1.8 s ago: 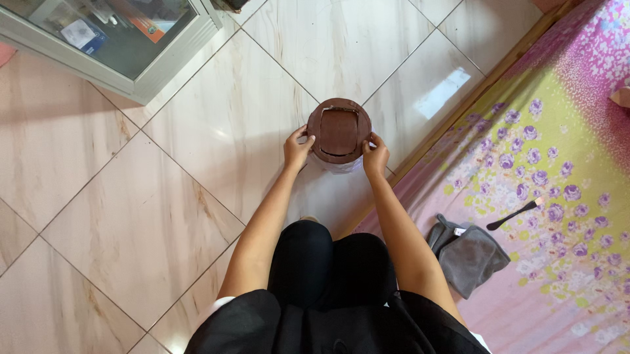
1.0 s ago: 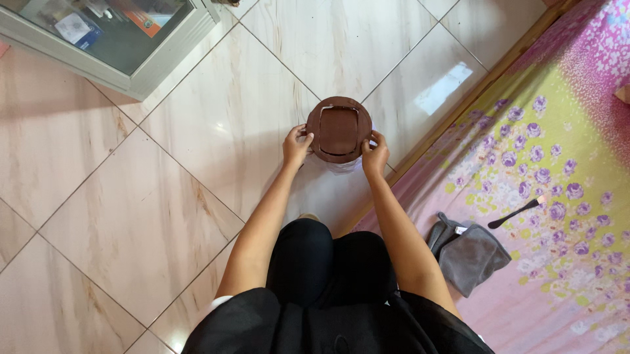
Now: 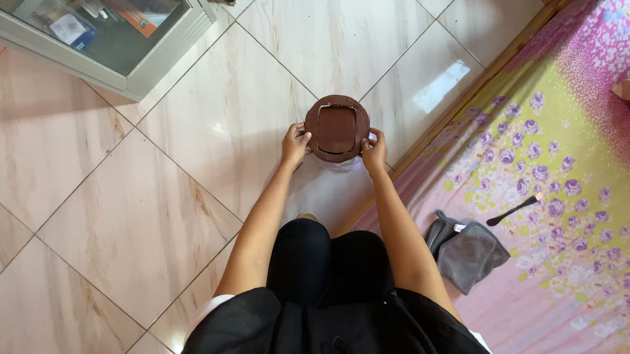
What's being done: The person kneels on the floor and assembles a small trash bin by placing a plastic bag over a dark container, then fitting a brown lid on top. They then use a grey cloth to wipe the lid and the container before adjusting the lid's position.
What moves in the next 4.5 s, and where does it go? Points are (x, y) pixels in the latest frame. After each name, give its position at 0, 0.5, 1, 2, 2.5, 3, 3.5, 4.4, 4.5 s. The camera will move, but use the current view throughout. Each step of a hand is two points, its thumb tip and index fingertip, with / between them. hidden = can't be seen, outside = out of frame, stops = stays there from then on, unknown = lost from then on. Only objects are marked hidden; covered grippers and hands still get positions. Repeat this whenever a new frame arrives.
left hand: (310, 134)/(304, 124) (310, 137)/(303, 124) (312, 134)/(306, 116) (311, 134)/(306, 116) (312, 121)/(307, 115) (311, 121)/(307, 118) (315, 117)/(310, 116) stops
right hand: (364, 140)/(370, 129) (363, 142)/(370, 134) (367, 141)/(371, 120) (339, 134)/(348, 113) (353, 120)/(349, 111) (355, 112)/(360, 107) (353, 113)/(358, 109) (350, 115)/(357, 117) (349, 115)/(357, 117)

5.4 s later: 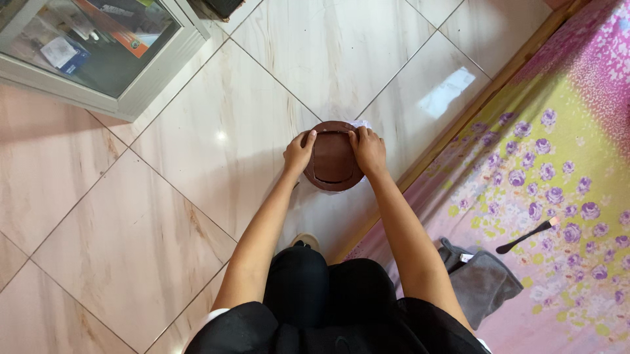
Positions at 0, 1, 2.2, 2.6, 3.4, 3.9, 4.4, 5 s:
left hand: (314, 131)/(311, 133) (314, 127)/(310, 130) (311, 140)/(302, 136) (315, 143)/(314, 136) (314, 145)/(311, 129) (312, 147)/(309, 131) (304, 150)/(300, 143) (308, 149)/(304, 141)
right hand: (350, 132)/(359, 135) (351, 128)/(359, 131) (347, 138)/(358, 131) (340, 149)/(342, 140) (332, 181)/(348, 137) (335, 167)/(347, 142) (364, 155)/(368, 143) (367, 153)/(369, 145)

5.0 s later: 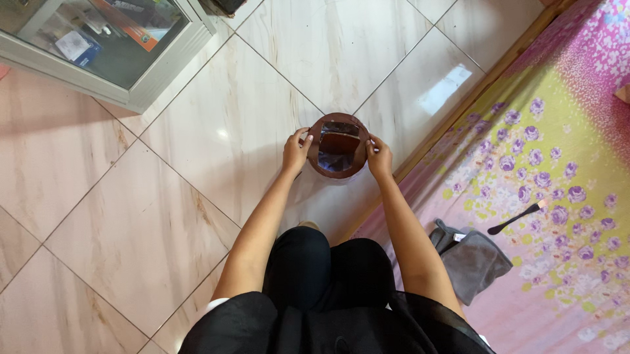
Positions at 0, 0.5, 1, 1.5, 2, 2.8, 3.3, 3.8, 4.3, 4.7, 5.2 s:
grey cloth: (471, 261) (471, 261) (471, 261) (471, 261) (471, 261) (471, 261) (471, 261) (469, 262) (469, 257) (466, 255) (458, 250)
left hand: (311, 137)/(308, 129) (311, 138)/(307, 130) (311, 139)/(306, 130) (302, 137)/(297, 132) (305, 149)/(306, 147) (334, 182)/(339, 180) (340, 187)/(340, 197) (344, 188)/(348, 196) (354, 192)/(359, 201) (416, 212)/(413, 217) (450, 233)/(426, 211)
right hand: (368, 141)/(369, 134) (367, 139)/(369, 132) (367, 140)/(373, 138) (374, 144)/(375, 145) (369, 156)/(362, 160) (354, 185)/(353, 180) (378, 191)/(380, 188) (422, 227)/(473, 228) (439, 226)/(465, 219) (429, 226)/(467, 223) (495, 255)/(510, 256)

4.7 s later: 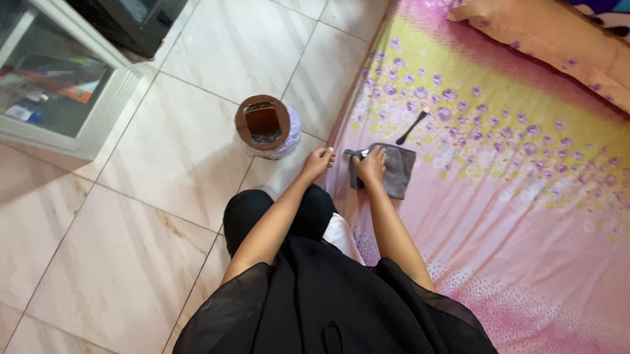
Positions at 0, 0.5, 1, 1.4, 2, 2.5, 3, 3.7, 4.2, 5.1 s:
grey cloth: (390, 170) (383, 169) (376, 160) (330, 143) (282, 108) (257, 78) (248, 111) (257, 99) (254, 97) (254, 95)
left hand: (334, 145)/(337, 153) (370, 157)/(350, 149) (371, 155)/(361, 147) (306, 131)/(317, 135) (257, 150)/(222, 133) (268, 154)/(231, 124) (269, 154)/(233, 122) (268, 153)/(233, 118) stops
right hand: (353, 158)/(380, 145) (407, 159)/(420, 157) (385, 153)/(383, 159) (346, 139)/(338, 136) (293, 101)/(291, 98) (263, 82)/(268, 80) (261, 111)/(246, 105) (261, 106)/(267, 101) (254, 107)/(267, 100) (257, 109)/(263, 94)

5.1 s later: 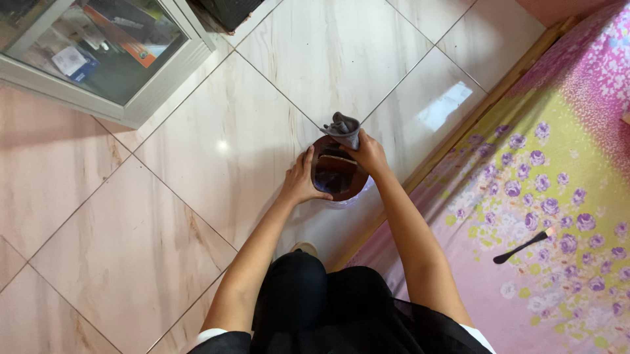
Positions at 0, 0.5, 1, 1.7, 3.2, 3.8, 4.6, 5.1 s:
round brown swing lid: (337, 168) (338, 166) (338, 167) (337, 173) (310, 143) (311, 133) (318, 122) (322, 117)
small bin lined with plastic bag: (344, 203) (344, 203) (344, 203) (341, 208) (325, 177) (321, 167) (336, 155) (330, 151)
grey cloth: (344, 130) (355, 132) (354, 134) (372, 170) (342, 152) (340, 163) (361, 159) (352, 142)
left hand: (331, 201)/(309, 144) (332, 185)/(318, 139) (332, 187)/(316, 139) (332, 206)/(312, 149) (322, 182)/(273, 144) (322, 172)/(273, 134) (326, 160)/(281, 118) (331, 155)/(285, 111)
right hand: (341, 147)/(354, 130) (349, 147)/(362, 135) (348, 149)/(363, 134) (374, 193)/(373, 171) (348, 173)/(344, 158) (340, 178)/(339, 172) (362, 166)/(363, 152) (357, 168)/(346, 138)

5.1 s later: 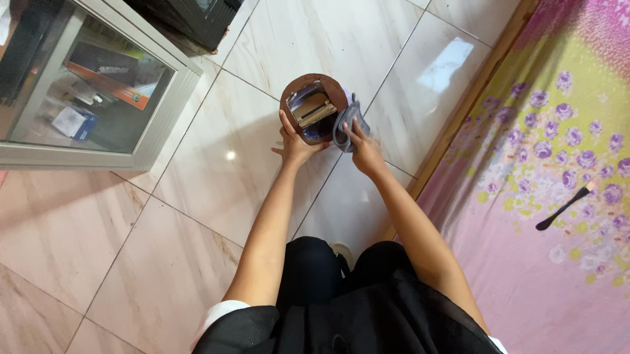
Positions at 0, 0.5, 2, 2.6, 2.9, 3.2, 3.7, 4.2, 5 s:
small bin lined with plastic bag: (329, 141) (330, 136) (325, 137) (322, 151) (318, 153) (322, 151) stops
grey cloth: (349, 126) (350, 108) (347, 110) (354, 105) (348, 132) (368, 141) (357, 136) (399, 139) (394, 148)
left hand: (331, 144)/(276, 112) (329, 140)/(275, 108) (327, 141)/(280, 103) (311, 151)/(290, 97) (300, 146)/(287, 108) (299, 147)/(274, 116) (299, 151)/(291, 132) (299, 146)/(302, 142) (297, 146)/(301, 144)
right hand: (360, 150)/(342, 124) (359, 130)/(353, 111) (356, 135)/(345, 112) (361, 131)/(345, 108) (360, 155)/(344, 136) (379, 135)/(373, 124) (369, 140)/(362, 125) (413, 134)/(413, 127) (408, 144)/(408, 139)

